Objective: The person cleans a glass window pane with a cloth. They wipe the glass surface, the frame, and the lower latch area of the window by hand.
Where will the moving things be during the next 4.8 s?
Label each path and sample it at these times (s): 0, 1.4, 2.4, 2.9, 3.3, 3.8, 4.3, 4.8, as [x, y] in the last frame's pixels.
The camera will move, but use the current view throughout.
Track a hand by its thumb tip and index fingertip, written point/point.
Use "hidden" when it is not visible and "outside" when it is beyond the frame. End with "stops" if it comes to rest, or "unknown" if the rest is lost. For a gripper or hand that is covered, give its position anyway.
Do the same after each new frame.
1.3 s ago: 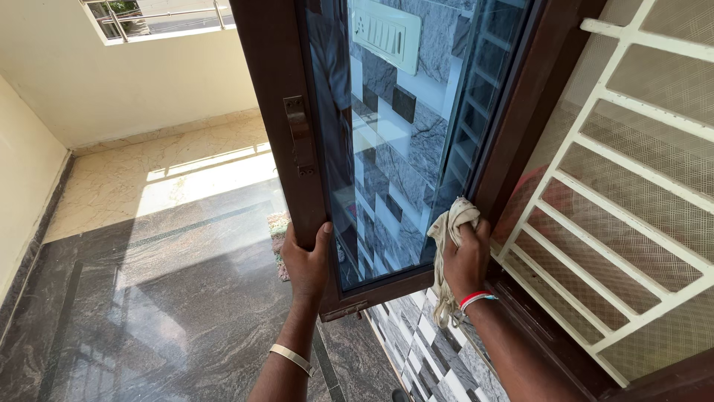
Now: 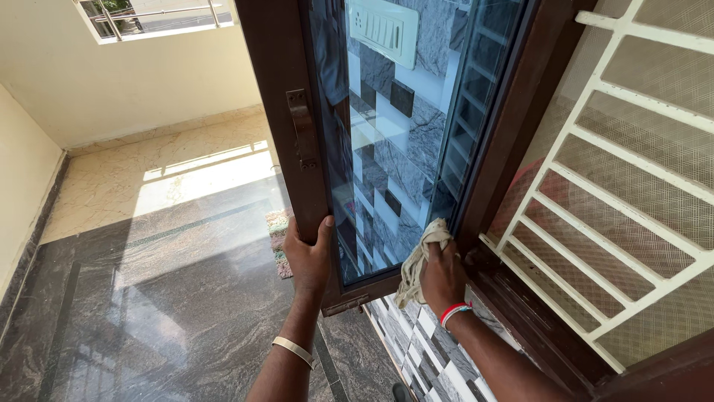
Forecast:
cream cleaning cloth: [419, 259] [396, 249] [411, 255] [431, 257] [389, 239] [375, 266] [385, 265] [376, 228]
right hand: [427, 257]/[432, 237] [399, 257]/[401, 243] [414, 254]/[425, 234] [441, 253]/[445, 230] [377, 255]/[386, 235] [384, 278]/[379, 267] [393, 265]/[397, 258] [386, 231]/[384, 223]

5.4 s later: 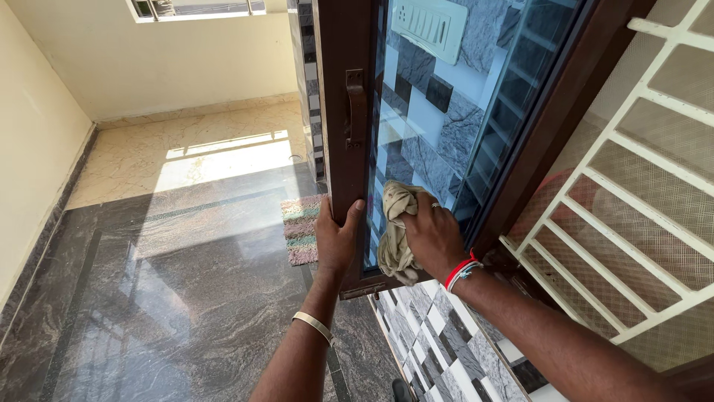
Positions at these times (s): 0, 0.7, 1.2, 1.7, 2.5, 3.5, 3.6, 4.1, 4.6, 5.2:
cream cleaning cloth: [396, 229] [378, 275] [391, 296] [380, 298] [424, 258] [511, 158] [576, 80] [451, 313] [471, 301] [502, 164]
brown-framed blue glass window shutter: [436, 121] [431, 122] [432, 126] [435, 123] [442, 126] [445, 129] [444, 130] [439, 132] [452, 116] [452, 116]
left hand: [360, 201]/[349, 202] [358, 202]/[348, 204] [359, 204]/[348, 204] [360, 205]/[347, 203] [364, 211]/[352, 209] [363, 218]/[351, 220] [364, 220]/[352, 221] [357, 234]/[325, 225] [487, 248]/[470, 262] [494, 152]/[491, 156]
right hand: [410, 225]/[409, 216] [396, 267]/[394, 261] [414, 294]/[406, 285] [381, 297]/[379, 279] [456, 231]/[448, 236] [536, 122]/[537, 115] [577, 87]/[576, 71] [460, 298]/[465, 287] [478, 289]/[467, 268] [566, 136]/[572, 125]

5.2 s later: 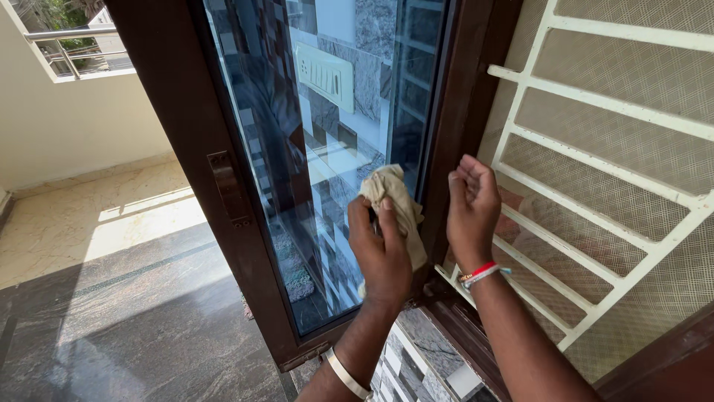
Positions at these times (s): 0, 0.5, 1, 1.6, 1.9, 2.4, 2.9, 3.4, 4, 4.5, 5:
cream cleaning cloth: [397, 212] [390, 168] [392, 160] [384, 191] [390, 162] [382, 188] [383, 214] [392, 177] [395, 139] [387, 218] [386, 215]
left hand: [386, 202]/[388, 205] [401, 191]/[406, 155] [403, 183]/[407, 147] [401, 214]/[409, 183] [414, 183]/[411, 153] [402, 206]/[402, 176] [396, 229]/[403, 204] [405, 198]/[411, 168] [415, 160]/[413, 122] [400, 236]/[406, 208] [396, 235]/[403, 206]
right hand: [456, 173]/[461, 161] [433, 172]/[444, 164] [432, 163]/[466, 136] [430, 162]/[463, 136] [433, 162]/[469, 138] [430, 164]/[450, 163] [427, 170]/[447, 164] [442, 172]/[447, 170] [437, 172]/[448, 169] [445, 217]/[448, 208] [433, 298]/[425, 284]

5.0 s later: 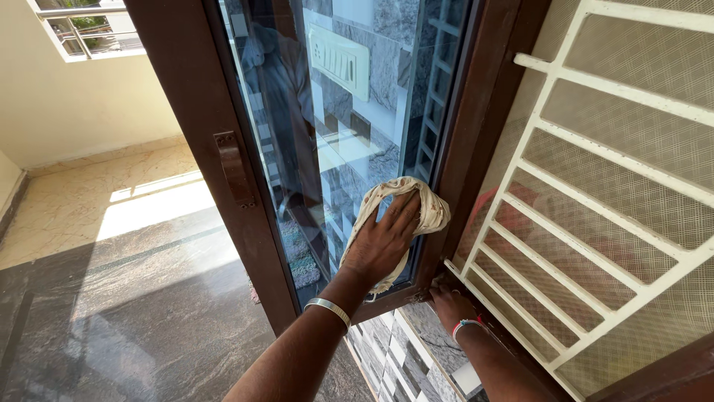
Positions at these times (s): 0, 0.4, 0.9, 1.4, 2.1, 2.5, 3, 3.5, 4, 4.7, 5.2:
cream cleaning cloth: [398, 216] [395, 220] [400, 200] [397, 198] [400, 126] [401, 124] [401, 124] [407, 94] [394, 179] [417, 14] [394, 93]
brown-framed blue glass window shutter: [341, 147] [339, 150] [337, 146] [334, 140] [334, 139] [334, 136] [334, 135] [334, 134] [335, 133] [332, 139] [328, 138]
brown metal window stay arm: hidden hidden [444, 314] [421, 326] [417, 330] [414, 329] [414, 327] [413, 328] [410, 341] stops
left hand: [408, 236]/[417, 207] [403, 239]/[415, 207] [414, 222]/[418, 188] [411, 220]/[412, 188] [423, 148]/[405, 129] [424, 142]/[416, 113] [422, 142]/[410, 118] [430, 111]/[418, 80] [410, 197]/[407, 171] [445, 12]/outside [428, 112]/[426, 67]
right hand: [439, 299]/[431, 285] [437, 301]/[432, 290] [435, 316]/[435, 318] [421, 333]/[427, 329] [412, 335]/[421, 335] [409, 337]/[418, 337] [409, 337]/[418, 337] [406, 340]/[417, 340] [446, 129]/[458, 87] [458, 143]/[465, 99] [465, 148]/[465, 99]

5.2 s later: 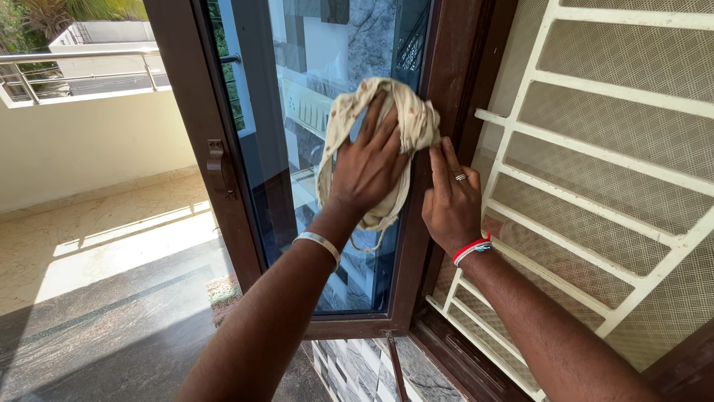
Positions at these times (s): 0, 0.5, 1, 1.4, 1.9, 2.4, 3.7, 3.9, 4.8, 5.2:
cream cleaning cloth: [377, 136] [394, 141] [388, 126] [395, 162] [399, 236] [440, 204] [406, 273] [407, 233] [372, 267] [363, 285]
left hand: [408, 152]/[404, 114] [418, 160]/[416, 123] [423, 140]/[414, 96] [422, 177]/[413, 144] [411, 236]/[408, 207] [396, 95]/[414, 41] [405, 90]/[420, 36] [404, 93]/[420, 38] [409, 97]/[414, 52] [409, 98]/[411, 53]
right hand: [441, 183]/[439, 141] [441, 183]/[442, 138] [442, 186]/[446, 138] [418, 177]/[438, 148] [415, 212]/[421, 212] [438, 140]/[449, 127] [402, 211]/[407, 186] [410, 166]/[419, 130] [380, 231]/[399, 188] [370, 235]/[399, 204]

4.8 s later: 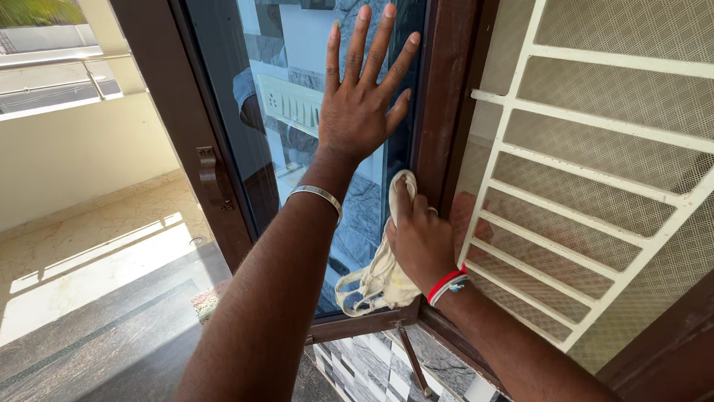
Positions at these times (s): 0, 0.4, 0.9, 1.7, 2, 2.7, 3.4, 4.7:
cream cleaning cloth: [385, 262] [377, 282] [376, 305] [375, 304] [364, 300] [384, 316] [389, 343] [378, 330]
left hand: [408, 87]/[415, 41] [409, 88]/[413, 41] [408, 92]/[411, 46] [398, 137]/[401, 91] [395, 149]/[399, 105] stops
right hand: [388, 225]/[403, 181] [378, 231]/[403, 196] [376, 269]/[398, 236] [379, 265]/[402, 228] [385, 262]/[401, 221] [391, 290]/[402, 251] [391, 330]/[400, 289] [381, 305]/[389, 266]

